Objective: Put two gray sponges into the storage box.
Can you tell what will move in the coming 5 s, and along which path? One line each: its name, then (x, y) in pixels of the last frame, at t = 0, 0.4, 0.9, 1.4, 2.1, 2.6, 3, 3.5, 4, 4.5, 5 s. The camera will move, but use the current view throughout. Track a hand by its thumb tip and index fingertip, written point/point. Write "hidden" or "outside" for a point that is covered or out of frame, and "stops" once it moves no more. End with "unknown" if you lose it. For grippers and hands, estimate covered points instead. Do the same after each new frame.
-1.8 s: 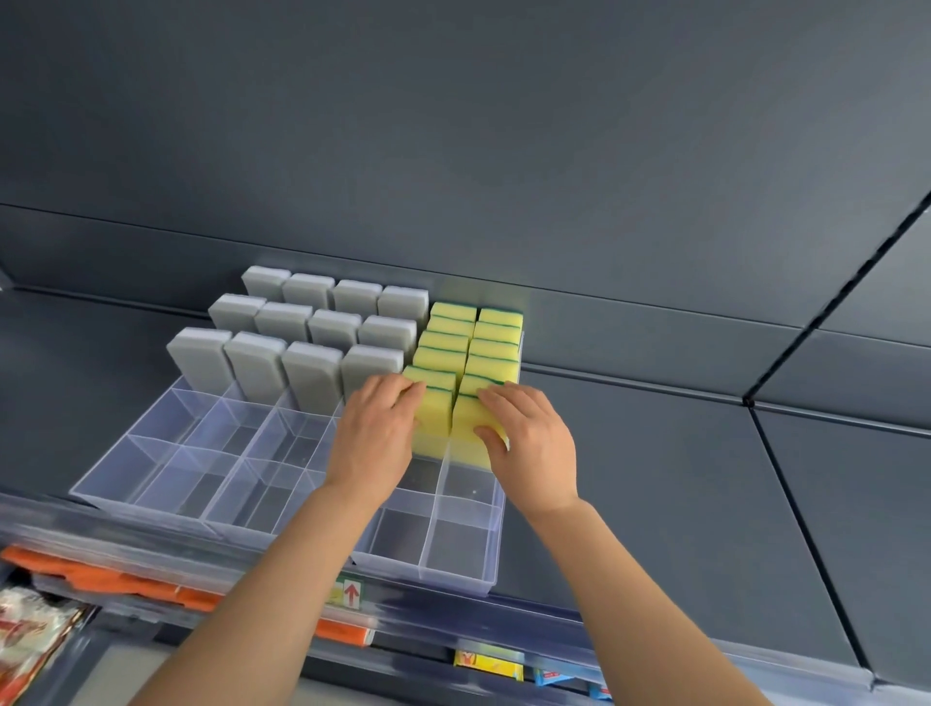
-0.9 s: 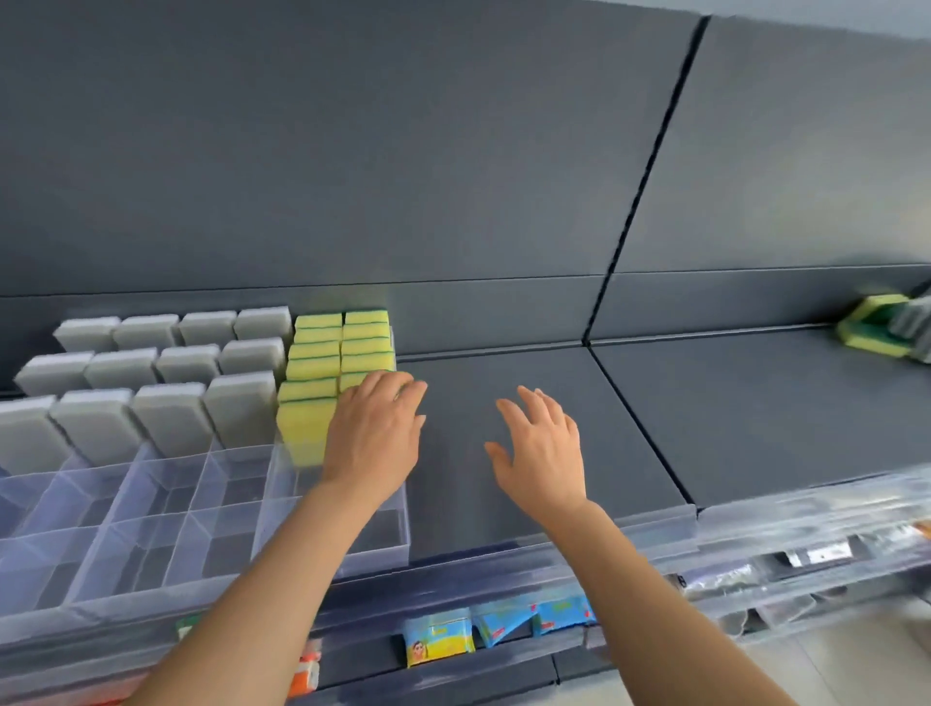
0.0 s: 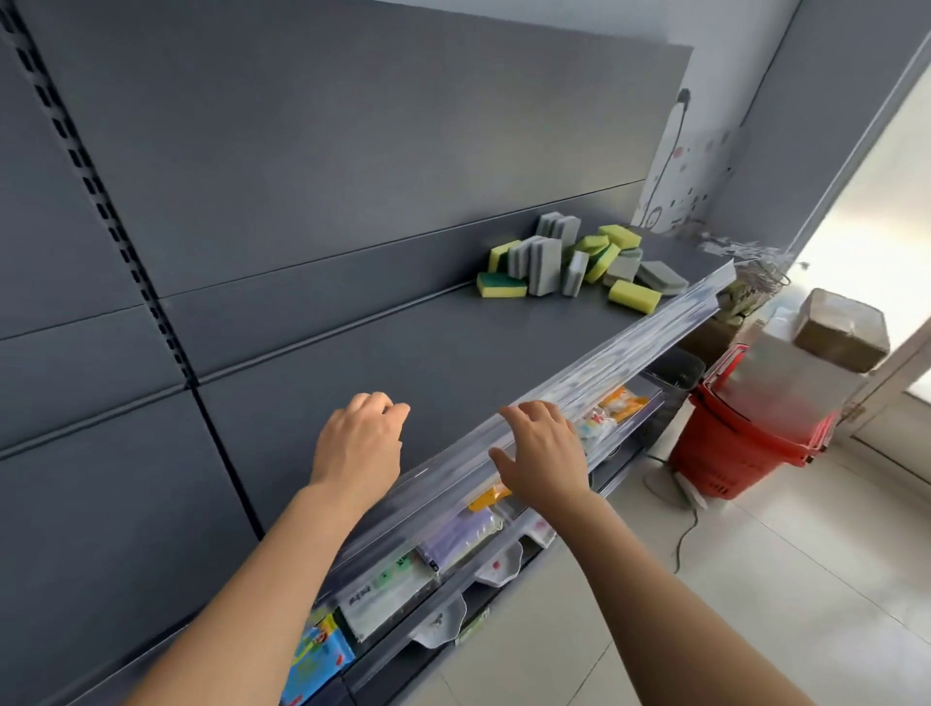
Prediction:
gray sponge: (545, 266) (545, 266) (545, 266) (553, 265) (506, 267) (417, 379) (285, 543) outside outside hidden hidden
gray sponge: (575, 274) (575, 274) (575, 274) (575, 267) (556, 257) (470, 330) (339, 462) outside outside hidden hidden
left hand: (397, 431)/(403, 408) (499, 352)/(501, 332) (536, 280)/(536, 253) (551, 259)/(538, 239) (482, 266)/(489, 244) (378, 384)/(377, 369) (204, 567)/(210, 529) outside unknown
right hand: (488, 443)/(501, 402) (560, 366)/(572, 338) (575, 301)/(581, 280) (579, 283)/(560, 262) (549, 246)/(543, 225) (452, 313)/(437, 290) (305, 438)/(282, 407) outside outside unknown

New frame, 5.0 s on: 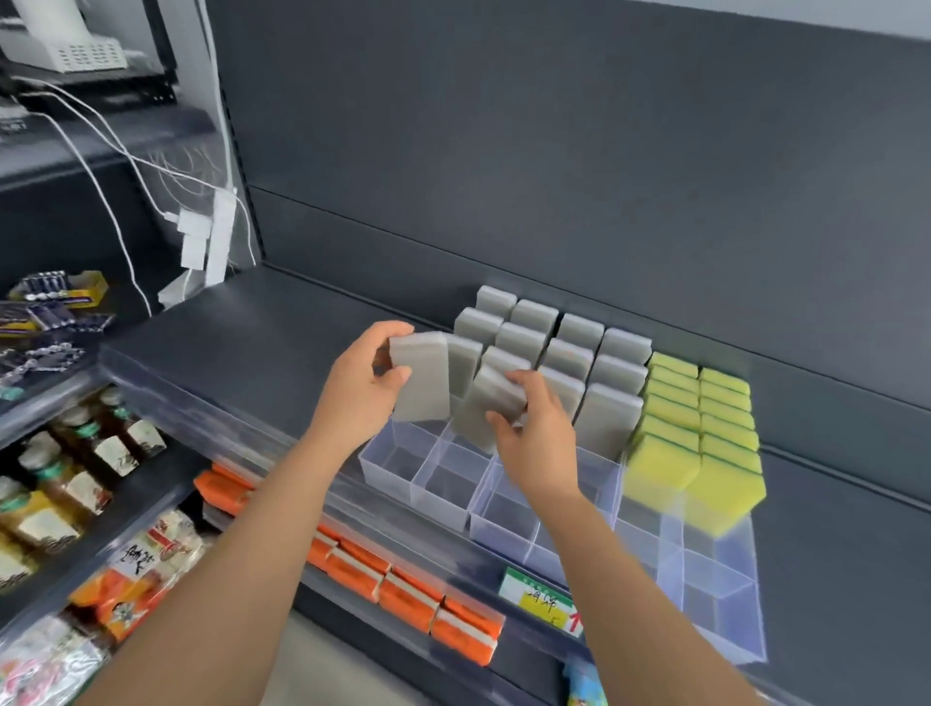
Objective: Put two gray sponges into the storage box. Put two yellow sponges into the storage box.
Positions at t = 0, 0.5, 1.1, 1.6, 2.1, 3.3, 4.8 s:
gray sponge: (420, 377) (439, 381) (432, 400) stops
left hand: (401, 369)/(414, 333) (425, 367)/(449, 340) (411, 392)/(436, 373) (416, 405)/(440, 358) (564, 463)/(583, 421) outside outside
right hand: (493, 413)/(504, 377) (484, 419)/(497, 383) (481, 421)/(487, 390) (485, 426)/(505, 378) (635, 510)/(656, 468) outside outside

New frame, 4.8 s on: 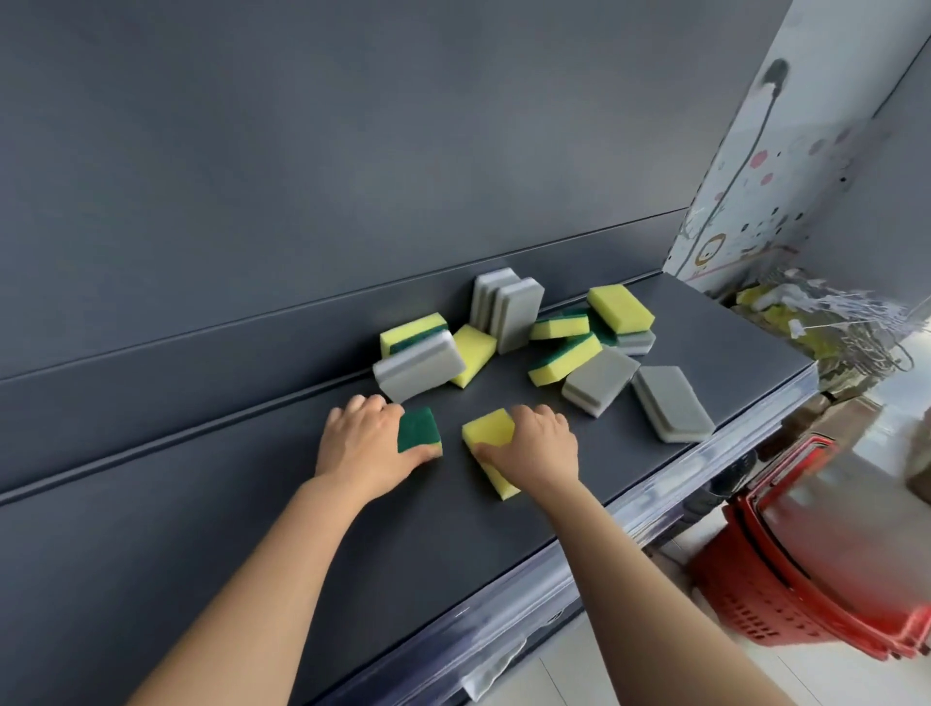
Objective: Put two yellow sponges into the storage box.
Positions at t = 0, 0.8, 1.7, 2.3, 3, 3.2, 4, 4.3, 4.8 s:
yellow sponge with green pad: (416, 431) (30, 632) hidden hidden hidden hidden hidden hidden hidden
yellow sponge with green pad: (495, 448) (111, 598) hidden hidden hidden hidden hidden hidden hidden
left hand: (438, 438)/(402, 406) (88, 549)/(91, 538) unknown
right hand: (475, 441)/(510, 414) (168, 514)/(190, 459) unknown

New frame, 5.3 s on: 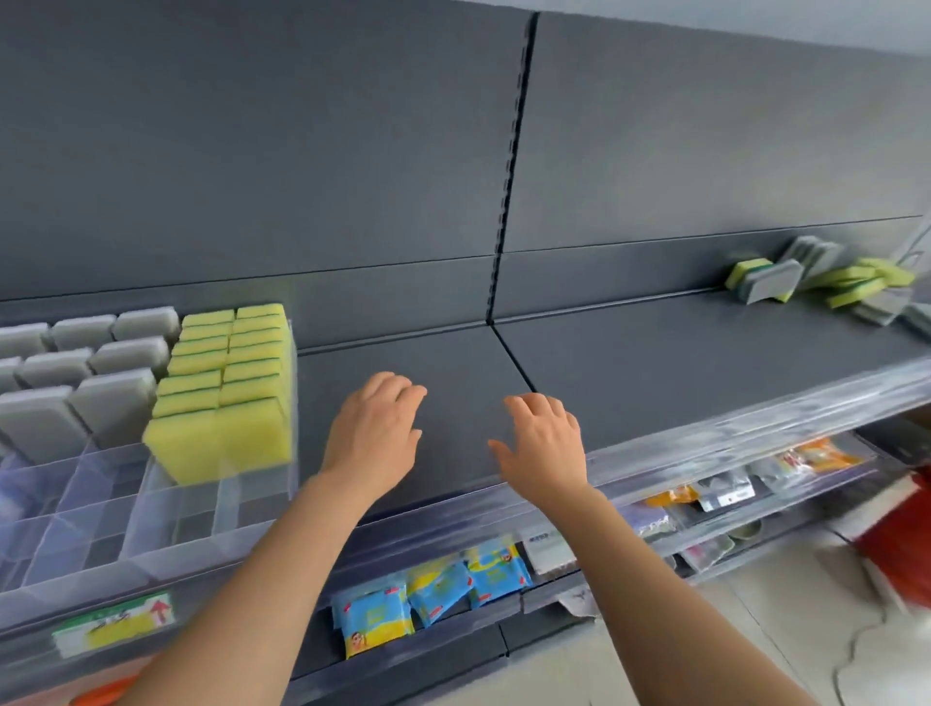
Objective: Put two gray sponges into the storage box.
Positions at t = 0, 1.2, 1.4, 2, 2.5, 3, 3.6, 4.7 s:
gray sponge: (771, 281) (771, 281) (771, 281) (771, 281) (784, 285) (773, 295) (729, 315) (447, 534)
gray sponge: (882, 306) (882, 306) (882, 306) (882, 306) (862, 311) (831, 343) (762, 326) (520, 458)
left hand: (422, 421)/(424, 381) (760, 332)/(777, 315) (774, 308)/(785, 289) (782, 291)/(782, 258) (792, 288)/(779, 271) (789, 295)/(765, 283) (751, 311)/(726, 293) (461, 533)/(385, 527)
right hand: (490, 434)/(507, 398) (828, 360)/(844, 341) (835, 335)/(851, 317) (856, 324)/(869, 309) (862, 320)/(862, 305) (857, 345)/(804, 321) (768, 338)/(757, 312) (495, 456)/(472, 402)

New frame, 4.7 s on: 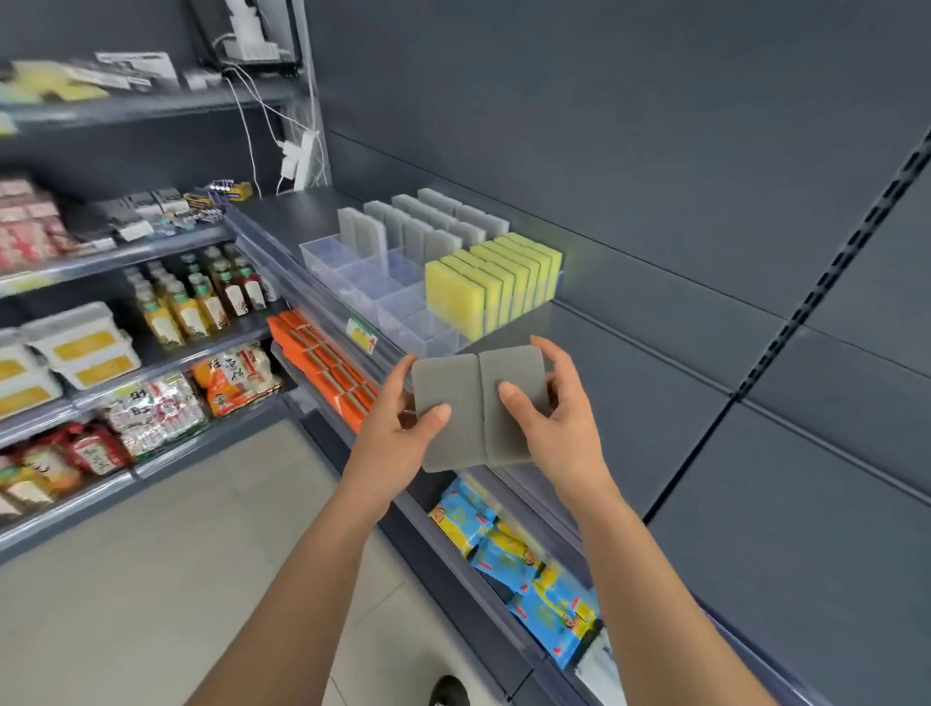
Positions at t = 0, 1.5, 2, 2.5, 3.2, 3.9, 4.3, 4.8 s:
gray sponge: (448, 412) (374, 223) (371, 207) (384, 218) (395, 250) stops
gray sponge: (514, 405) (408, 239) (404, 243) (408, 264) stops
left hand: (444, 408)/(416, 355) (367, 224)/(365, 183) (368, 212)/(367, 168) (380, 221)/(388, 189) (389, 248)/(404, 226) (382, 253)/(397, 242) (385, 244)/(400, 243) (387, 248)/(408, 233)
right hand: (502, 387)/(526, 341) (410, 244)/(423, 217) (406, 249)/(419, 224) (414, 277)/(426, 258) (408, 267)/(425, 254) stops

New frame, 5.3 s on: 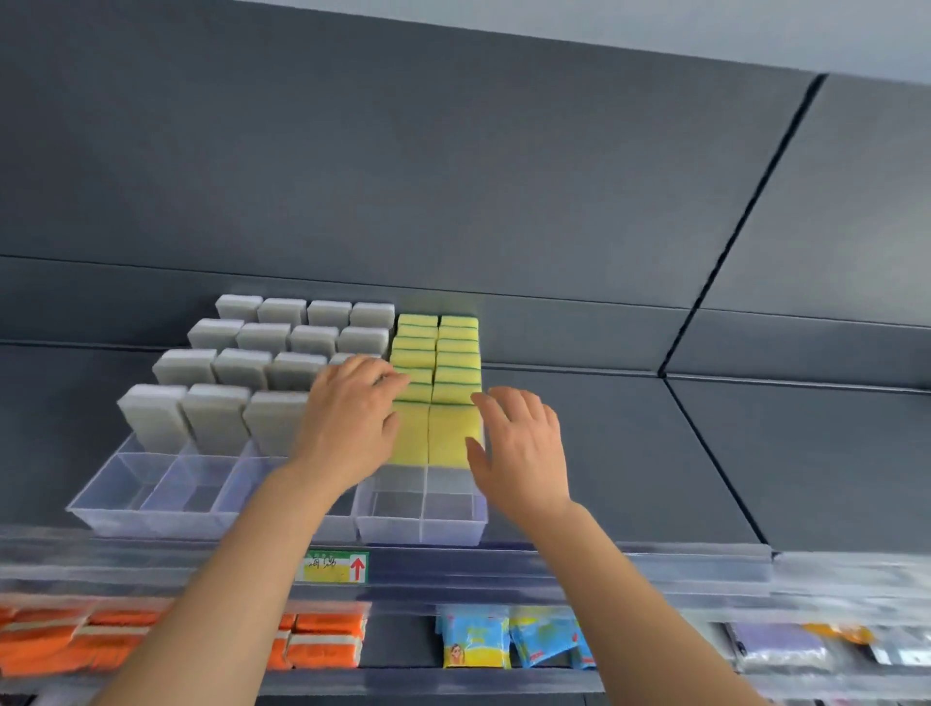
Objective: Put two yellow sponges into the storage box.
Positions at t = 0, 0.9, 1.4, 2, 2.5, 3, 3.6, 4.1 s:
yellow sponge with green pad: hidden outside outside outside outside outside outside (859, 582)
yellow sponge with green pad: hidden outside outside outside outside outside outside (901, 525)
left hand: (390, 412)/(404, 379) (856, 531)/(866, 506) outside outside outside outside outside/(930, 415) (860, 544)/(836, 515)
right hand: (472, 441)/(478, 402) outside outside outside outside outside outside (907, 508)/(887, 471)

